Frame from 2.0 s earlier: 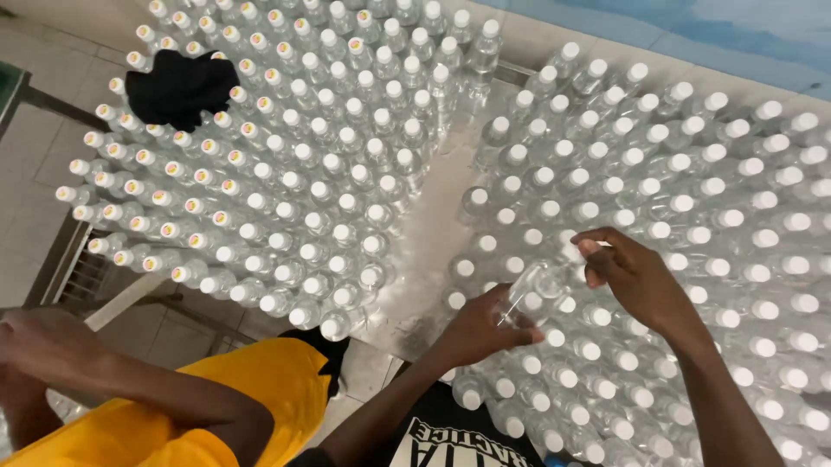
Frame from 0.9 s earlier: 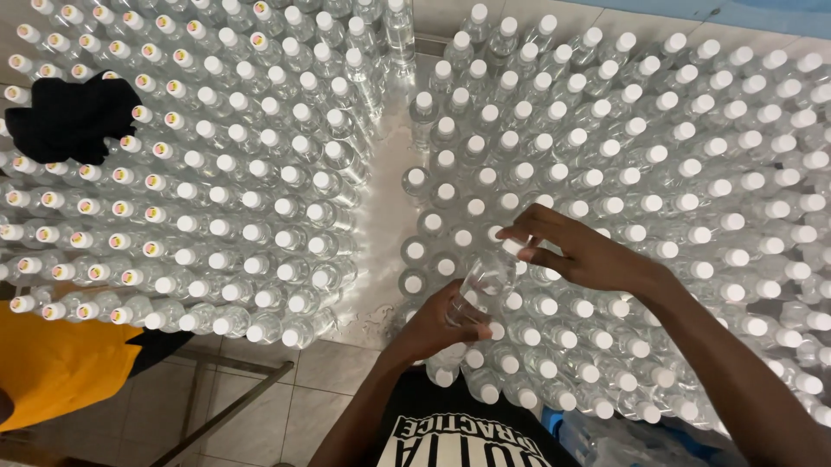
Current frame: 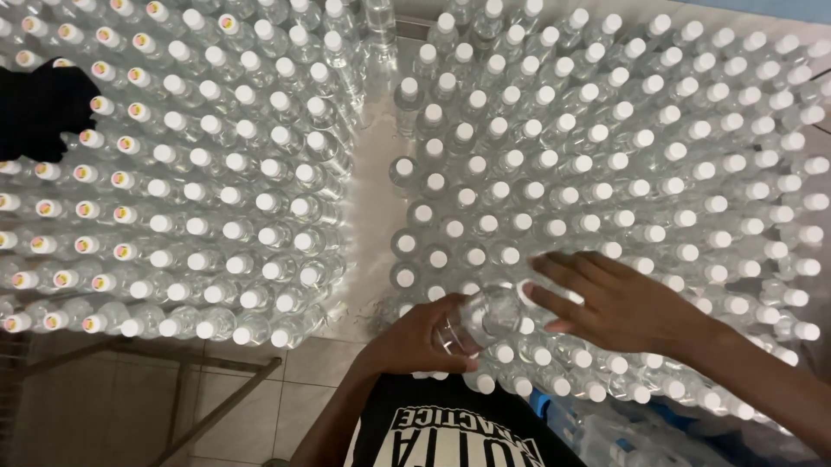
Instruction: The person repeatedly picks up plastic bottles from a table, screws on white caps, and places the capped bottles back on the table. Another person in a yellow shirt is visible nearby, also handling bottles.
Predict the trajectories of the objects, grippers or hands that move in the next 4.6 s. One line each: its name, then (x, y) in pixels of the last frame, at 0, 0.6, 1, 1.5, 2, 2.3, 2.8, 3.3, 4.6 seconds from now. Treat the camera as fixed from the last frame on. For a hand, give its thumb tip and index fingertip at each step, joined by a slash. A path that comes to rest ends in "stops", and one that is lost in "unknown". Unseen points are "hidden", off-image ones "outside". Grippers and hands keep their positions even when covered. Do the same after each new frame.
clear plastic bottle with white cap: (483, 319) (440, 390) (451, 274) (363, 56) (367, 37) (372, 28) stops
clear plastic bottle with white cap: (408, 106) (408, 106) (408, 106) (408, 106) (408, 106) (404, 102) (387, 183) (471, 268) (479, 312)
left hand: (478, 371)/(482, 308) (414, 411)/(460, 411) (438, 315)/(428, 261) (380, 222)/(319, 170) (374, 306)/(343, 267) (369, 297)/(346, 259) (410, 257)/(348, 185) (485, 307)/(465, 265) (485, 358)/(481, 292)
right hand: (550, 324)/(536, 287) (501, 409)/(507, 347) (479, 222)/(493, 241) (356, 38)/(375, 26) (359, 29)/(377, 1) (403, 96)/(418, 76) (391, 193)/(397, 167) (514, 212)/(495, 199) (516, 289)/(517, 257)

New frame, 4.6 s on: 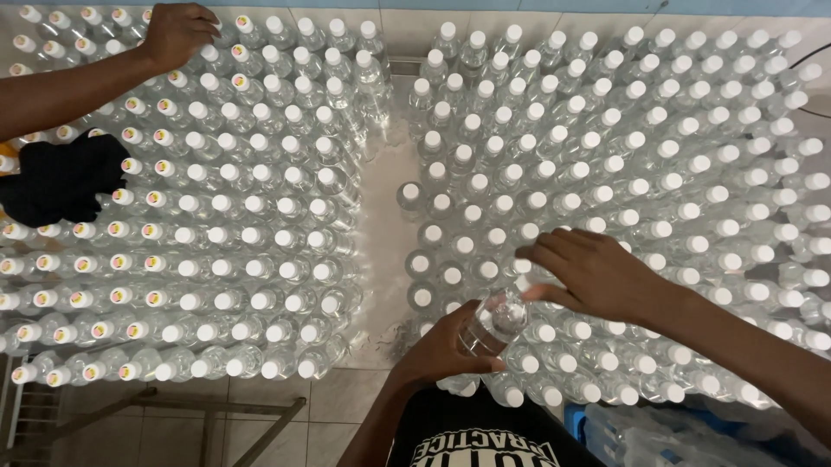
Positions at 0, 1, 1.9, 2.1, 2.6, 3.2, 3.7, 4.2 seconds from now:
clear plastic bottle with white cap: (493, 324) (407, 185) (373, 106) stops
clear plastic bottle with white cap: (421, 102) (421, 102) (421, 102) (411, 114) (418, 252) (505, 301) (471, 397) (451, 286)
left hand: (504, 368)/(494, 305) (418, 246)/(360, 186) (379, 327)/(338, 293) (389, 323)/(351, 284) (448, 290)/(403, 215) (467, 332)/(479, 275) (445, 432)/(494, 369) (431, 296)/(444, 257)
right hand: (526, 298)/(524, 267) (414, 171)/(416, 157) (417, 96)/(435, 77) (407, 110)/(416, 86) (433, 247)/(426, 214) (537, 265)/(535, 305) (540, 423)/(543, 374) (486, 254)/(513, 280)

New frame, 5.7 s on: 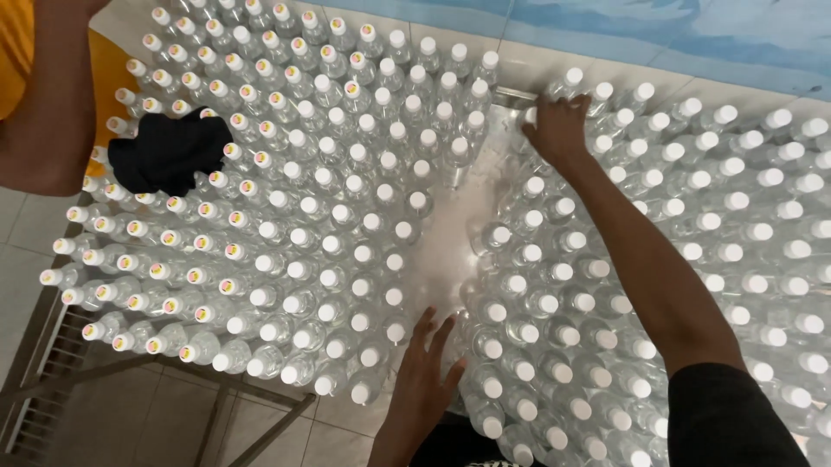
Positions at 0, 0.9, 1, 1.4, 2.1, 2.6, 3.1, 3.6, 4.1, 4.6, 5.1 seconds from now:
clear plastic bottle with white cap: (532, 123) (582, 374) (583, 391) (598, 412) outside outside (535, 317) (457, 205) (452, 195) stops
clear plastic bottle with white cap: (561, 87) (561, 87) (561, 87) (561, 87) (561, 87) (561, 87) (561, 87) (561, 87) (561, 87) (538, 105) (588, 326)
left hand: (464, 359)/(453, 316) (572, 432)/(581, 362) (572, 447)/(584, 372) outside/(587, 380) outside/(574, 436) outside/(556, 465) (503, 326)/(520, 291) (474, 385)/(444, 332) (475, 385)/(445, 340) (468, 392)/(437, 348) (603, 393)/(550, 257)
right hand: (522, 120)/(539, 99) (639, 350)/(615, 319) (640, 361)/(623, 336) (660, 377)/(675, 402) (630, 456)/outside (635, 447)/(616, 438) (564, 291)/(557, 284) (452, 197)/(464, 180) (477, 143)/(486, 126) (540, 91)/(559, 75) (615, 301)/(617, 275)

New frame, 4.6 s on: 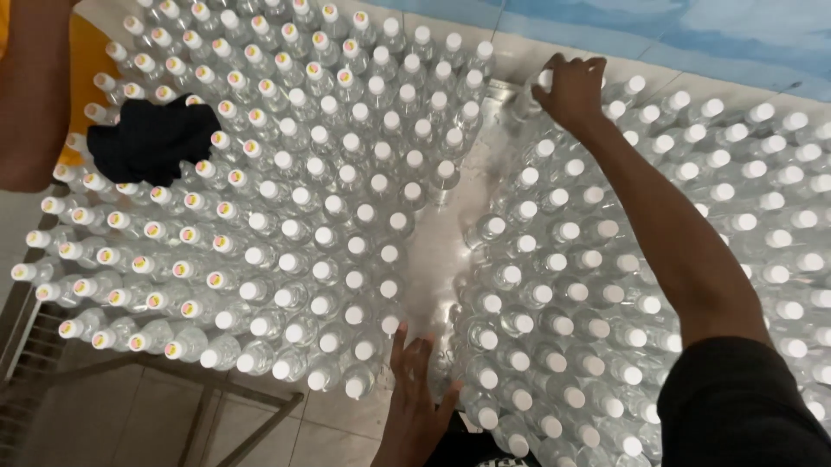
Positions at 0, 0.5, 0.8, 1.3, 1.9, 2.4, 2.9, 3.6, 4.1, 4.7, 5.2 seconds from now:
clear plastic bottle with white cap: (531, 97) (582, 309) (577, 348) (583, 369) (587, 388) (568, 457) (502, 457) (478, 275) (436, 216) stops
clear plastic bottle with white cap: (488, 231) (488, 231) (488, 231) (488, 231) (488, 231) (488, 231) (488, 231) hidden hidden (478, 239) (544, 338)
left hand: (459, 379)/(430, 335) (595, 376)/(544, 242) (598, 389)/(587, 345) (602, 420)/(584, 358) (588, 441)/(577, 356) outside/(575, 426) outside/(539, 435) (490, 303)/(449, 243) (465, 364)/(432, 311) (479, 362)/(453, 307) (562, 394)/(528, 332)
right hand: (533, 84)/(552, 68) (608, 284)/(611, 260) (621, 296)/(605, 286) (635, 339)/(612, 321) (663, 391)/(641, 343) outside/(638, 443) (576, 402)/(599, 428) (494, 270)/(494, 247) (439, 209)/(447, 195) (479, 243)/(488, 225) (573, 315)/(559, 273)

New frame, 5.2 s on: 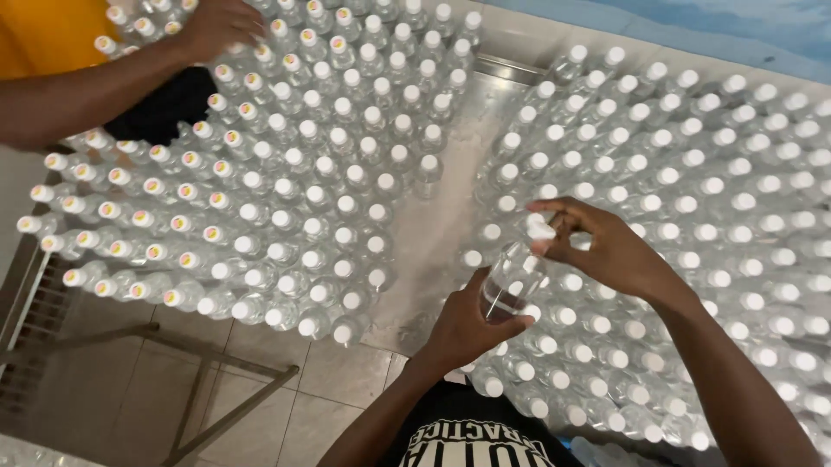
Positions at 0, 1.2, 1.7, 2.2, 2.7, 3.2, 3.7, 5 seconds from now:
clear plastic bottle with white cap: (514, 275) (550, 323) (543, 365) (522, 375) (490, 252) (412, 206) stops
clear plastic bottle with white cap: (469, 261) (469, 261) (469, 261) (469, 261) (469, 261) (469, 261) (468, 261) (541, 304)
left hand: (529, 323)/(502, 275) (553, 372)/(536, 320) (537, 404)/(546, 387) (523, 409)/(534, 374) (487, 283)/(460, 228) (441, 335)/(413, 292) (441, 318)/(419, 278) (544, 349)/(527, 294)
right hand: (537, 246)/(528, 213) (596, 304)/(584, 289) (593, 341)/(595, 321) (603, 324)/(616, 354) (503, 228)/(504, 221) (409, 203)/(415, 186) (465, 271)/(478, 254) (588, 282)/(572, 263)

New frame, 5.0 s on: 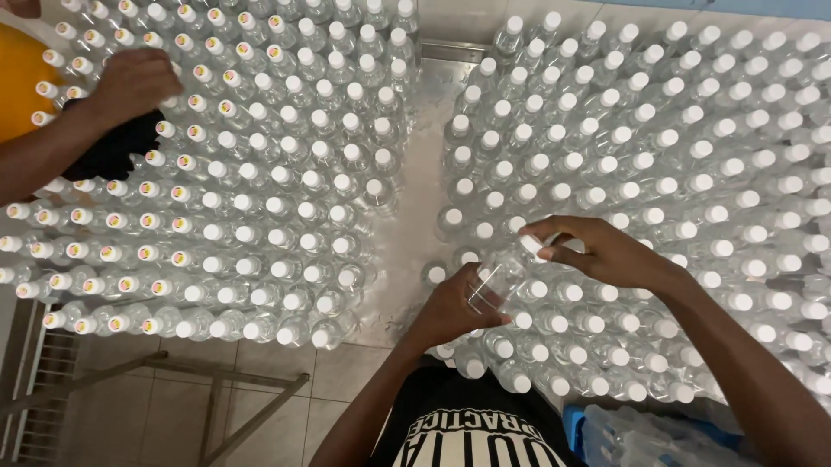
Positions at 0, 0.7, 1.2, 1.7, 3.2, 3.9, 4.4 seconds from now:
clear plastic bottle with white cap: (497, 280) (457, 374) (441, 293) (369, 249) (365, 235) stops
clear plastic bottle with white cap: (435, 275) (435, 275) (435, 275) (435, 275) (463, 263) (478, 293) (472, 356)
left hand: (507, 324)/(490, 272) (450, 403)/(494, 378) (446, 286)/(453, 265) (412, 305)/(368, 266) (470, 305)/(456, 272) (487, 344)/(477, 287) (454, 396)/(496, 356)
right hand: (541, 252)/(525, 235) (536, 373)/(543, 339) (500, 262)/(520, 284) (383, 245)/(388, 225) (522, 232)/(507, 209) (509, 256)/(498, 242) (520, 347)/(524, 304)

